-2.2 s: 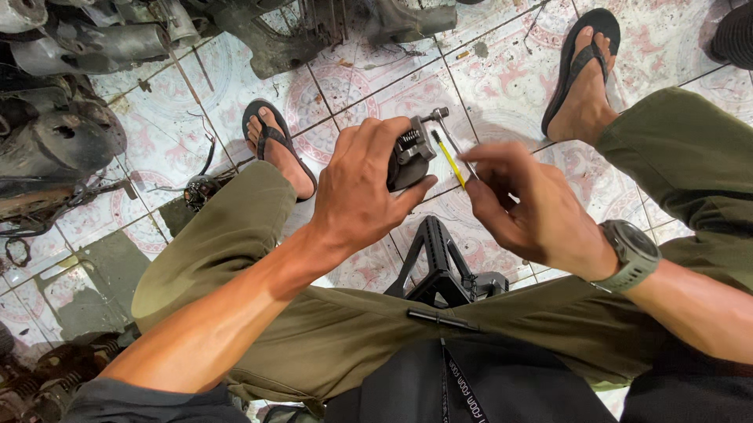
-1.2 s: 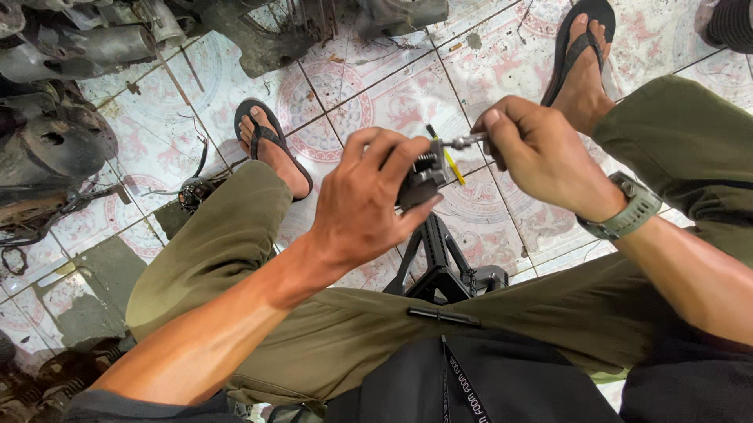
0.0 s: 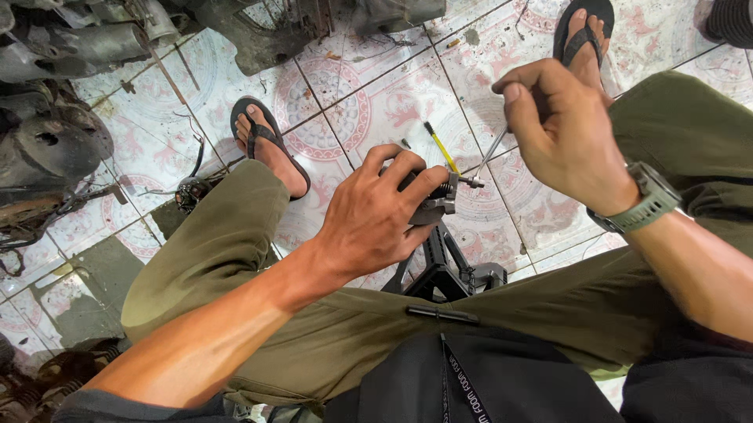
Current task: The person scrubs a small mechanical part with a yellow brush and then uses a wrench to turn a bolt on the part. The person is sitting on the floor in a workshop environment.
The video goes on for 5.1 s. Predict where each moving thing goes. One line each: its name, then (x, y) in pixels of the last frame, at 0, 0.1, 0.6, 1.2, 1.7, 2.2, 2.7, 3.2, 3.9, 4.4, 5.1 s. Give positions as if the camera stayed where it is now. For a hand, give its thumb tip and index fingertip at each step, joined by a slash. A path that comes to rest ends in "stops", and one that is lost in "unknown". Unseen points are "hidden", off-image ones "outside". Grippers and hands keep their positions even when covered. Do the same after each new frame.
dark metal mechanical part with spring: (435, 197) (433, 195) (398, 149) (434, 198) (411, 160) (406, 161) (424, 184) (418, 167) (416, 173) (431, 185) (413, 166)
silver wrench: (498, 141) (492, 141) (453, 143) (501, 153) (473, 139) (456, 151) (479, 167) (474, 139) (468, 176) (493, 142) (463, 176)
metal bolt: (469, 181) (467, 177) (418, 106) (465, 182) (438, 125) (427, 117) (453, 157) (448, 135) (442, 145) (464, 158) (438, 136)
left hand: (434, 222)/(440, 177) (435, 219)/(442, 172) (423, 173)/(394, 119) (432, 222)/(441, 178) (434, 188)/(410, 130) (434, 187)/(404, 131) (430, 212)/(432, 156) (437, 199)/(418, 142) (424, 202)/(420, 147) (441, 209)/(438, 158) (426, 194)/(416, 139)
right hand: (511, 89)/(508, 92) (503, 98)/(492, 101) (464, 180)/(452, 160) (521, 117)/(516, 125) (482, 152)/(468, 149) (466, 174)/(481, 173) (487, 171)/(484, 162) (483, 121)/(483, 157) (478, 185)/(467, 184) (493, 109)/(480, 116) (464, 210)/(452, 196)

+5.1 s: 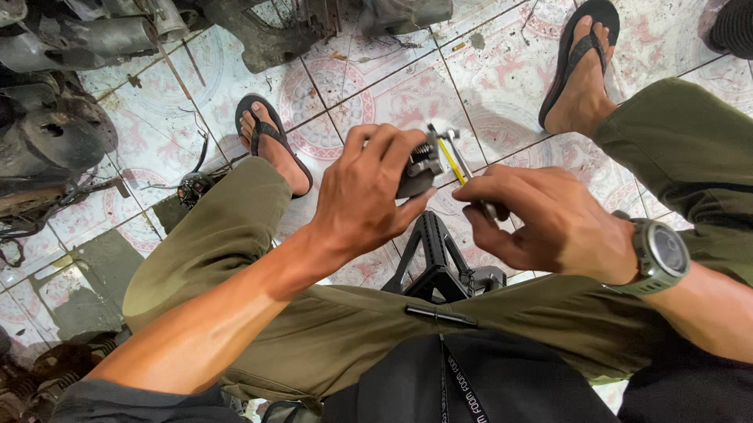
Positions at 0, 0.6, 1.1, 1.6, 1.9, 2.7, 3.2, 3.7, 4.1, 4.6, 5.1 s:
dark metal mechanical part with spring: (419, 165) (433, 170) (411, 154) (439, 190) (443, 190) (418, 159) (445, 193) (415, 151) (416, 155) (449, 197) (414, 151)
silver wrench: (469, 175) (489, 140) (456, 159) (504, 159) (498, 141) (459, 168) (503, 140) (462, 140) (463, 169) (512, 136) (458, 150)
metal bolt: (446, 135) (464, 142) (435, 119) (470, 170) (477, 168) (443, 129) (478, 174) (439, 115) (442, 125) (483, 175) (438, 115)
left hand: (431, 193)/(423, 138) (445, 198)/(435, 144) (433, 181)/(412, 124) (435, 208)/(445, 169) (445, 212)/(446, 165) (430, 186)/(418, 129) (440, 212)/(451, 168) (430, 179)/(414, 117) (426, 183)/(419, 121) (452, 220)/(463, 165) (425, 177)/(417, 116)
right hand: (469, 209)/(458, 195) (501, 122)/(493, 145) (460, 205)/(445, 182) (513, 156)/(502, 139) (513, 110)/(497, 117) (456, 224)/(456, 204) (527, 111)/(514, 99) (474, 162)/(473, 159) (461, 208)/(454, 194) (532, 97)/(517, 90) (460, 186)/(468, 151)

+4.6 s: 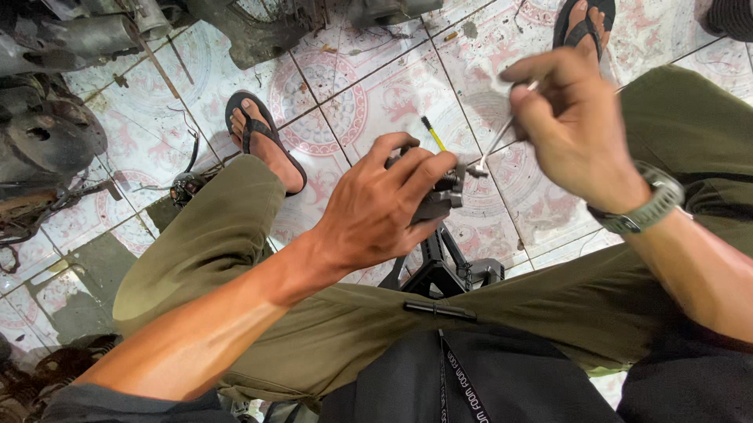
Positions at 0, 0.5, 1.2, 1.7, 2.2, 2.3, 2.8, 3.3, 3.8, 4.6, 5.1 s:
dark metal mechanical part with spring: (440, 194) (403, 148) (442, 197) (406, 145) (423, 170) (434, 187) (410, 145) (410, 149) (441, 189) (418, 158) (441, 190)
silver wrench: (504, 129) (448, 146) (510, 133) (452, 138) (481, 165) (501, 150) (455, 144) (454, 165) (492, 138) (463, 166) (495, 136)
metal bolt: (475, 170) (426, 111) (475, 180) (430, 107) (448, 147) (464, 168) (436, 111) (434, 118) (471, 168) (442, 132) (471, 172)
left hand: (444, 217)/(453, 161) (415, 174)/(405, 112) (439, 221)/(454, 168) (424, 171)/(407, 107) (424, 197)/(430, 140) (429, 209)/(443, 159) (426, 169)/(415, 107) (422, 176)/(412, 116) (444, 214)/(452, 164) (424, 185)/(421, 127) (436, 209)/(451, 163)
right hand: (523, 89)/(507, 82) (451, 182)/(458, 147) (524, 86)/(514, 87) (463, 157)/(460, 136) (489, 184)/(482, 166) (529, 129)/(509, 133) (474, 150)/(461, 160) (460, 221)/(451, 200) (505, 106)/(492, 121) (465, 206)/(464, 182) (507, 97)/(500, 124)

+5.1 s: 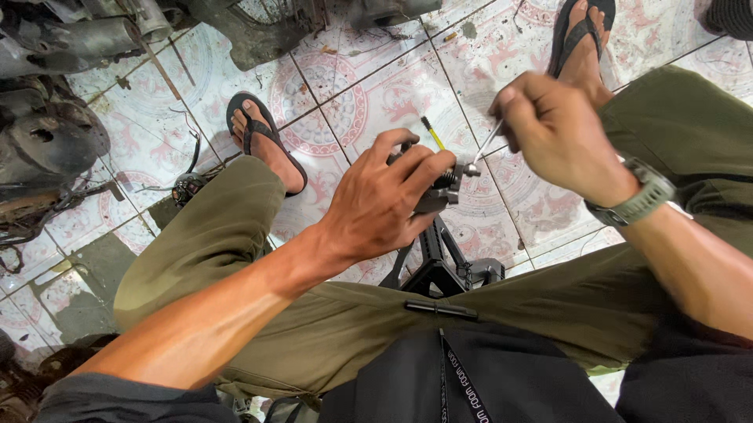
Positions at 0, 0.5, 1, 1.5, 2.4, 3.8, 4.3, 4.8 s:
dark metal mechanical part with spring: (439, 188) (426, 173) (425, 167) (381, 151) (386, 167) (394, 174) (402, 179) (393, 168)
silver wrench: (493, 134) (472, 125) (467, 136) (466, 132) (465, 124) (467, 175) (464, 168) (457, 148)
metal bolt: (469, 170) (459, 148) (454, 142) (400, 121) (409, 139) (423, 148) (430, 157) (419, 140)
left hand: (435, 207)/(449, 161) (435, 199)/(436, 140) (431, 199)/(433, 136) (401, 181)/(381, 120) (401, 194)/(385, 137) (406, 195)/(400, 147) (409, 202)/(407, 152) (406, 194)/(397, 136)
right hand: (504, 96)/(498, 123) (471, 150)/(464, 118) (466, 128)/(461, 118) (416, 132)/(420, 131) (432, 135)/(432, 129) (436, 181)/(433, 166) (440, 169)/(451, 189) (463, 157)/(440, 138)

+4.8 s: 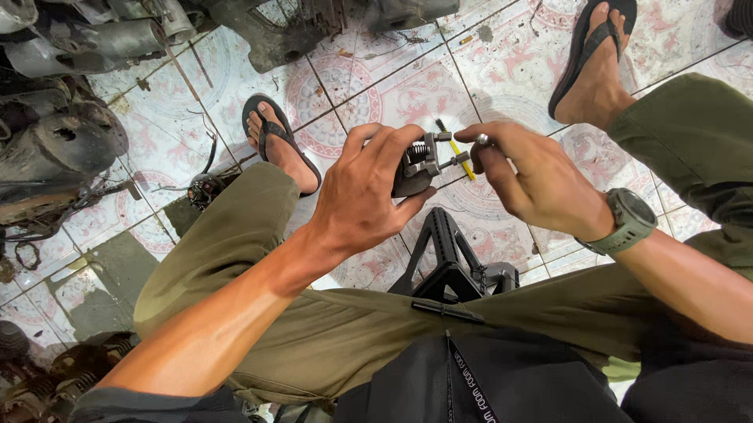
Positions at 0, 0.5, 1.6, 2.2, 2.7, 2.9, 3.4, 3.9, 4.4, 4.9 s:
dark metal mechanical part with spring: (415, 165) (415, 165) (415, 162) (427, 174) (444, 192) (435, 177) (411, 149) (416, 152) (424, 156) (458, 192)
silver wrench: (481, 145) (472, 151) (486, 159) (504, 162) (496, 152) (489, 155) (482, 154) (484, 158) (499, 169) (513, 153)
metal bolt: (442, 136) (439, 135) (433, 127) (454, 149) (477, 173) (469, 153) (436, 113) (440, 115) (449, 127) (493, 176)
metal bolt: (454, 161) (452, 158) (450, 147) (464, 173) (477, 199) (471, 181) (449, 139) (453, 140) (461, 152) (490, 203)
left hand: (428, 191)/(421, 132) (435, 196)/(420, 130) (440, 193)/(416, 127) (433, 201)/(430, 148) (440, 210)/(454, 162) (442, 195)/(444, 145) (428, 170)/(413, 111) (435, 171)/(418, 114) (435, 182)/(427, 121) (457, 208)/(473, 160)
right hand: (487, 154)/(463, 135) (466, 164)/(461, 117) (473, 162)/(464, 120) (491, 168)/(500, 129) (493, 134)/(493, 97) (490, 129)/(485, 116) (475, 159)/(481, 154) (477, 168)/(477, 118) (504, 186)/(505, 171) (511, 137)/(505, 109)

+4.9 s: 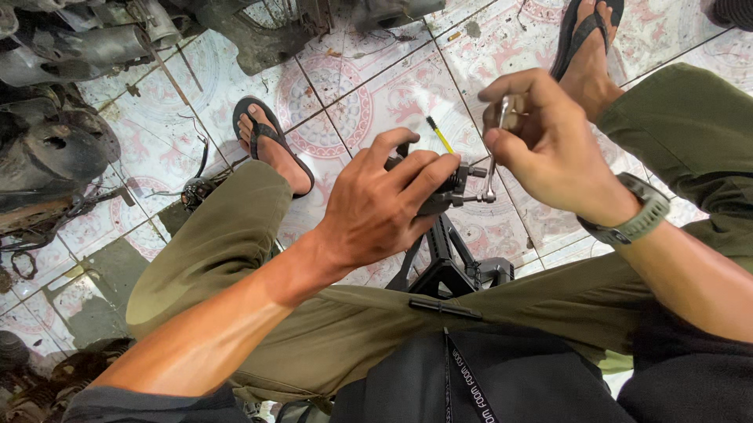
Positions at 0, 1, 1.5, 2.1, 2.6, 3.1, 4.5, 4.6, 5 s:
dark metal mechanical part with spring: (442, 189) (393, 138) (406, 150) (409, 153) (409, 154) (439, 182) (424, 166) (433, 175) (421, 158)
silver wrench: (497, 148) (465, 144) (481, 163) (482, 166) (486, 167) (500, 138) (497, 155) (498, 152) (477, 145)
metal bolt: (476, 172) (412, 100) (428, 114) (432, 119) (432, 120) (473, 163) (455, 142) (466, 155) (452, 132)
metal bolt: (475, 199) (425, 124) (441, 137) (442, 143) (445, 144) (475, 190) (457, 169) (467, 182) (459, 160)
left hand: (443, 205)/(455, 157) (411, 159)/(389, 102) (419, 171)/(409, 111) (422, 178)/(411, 117) (422, 178)/(411, 117) (442, 187)/(450, 151) (430, 173)/(433, 135) (434, 185)/(444, 149) (438, 171)/(428, 121)
right hand: (493, 133)/(486, 105) (494, 157)/(474, 138) (478, 177)/(483, 157) (485, 180)/(486, 165) (485, 175)/(483, 154) (491, 131)/(515, 76) (511, 148)/(496, 133) (505, 136)/(491, 109) (484, 141)/(469, 137)

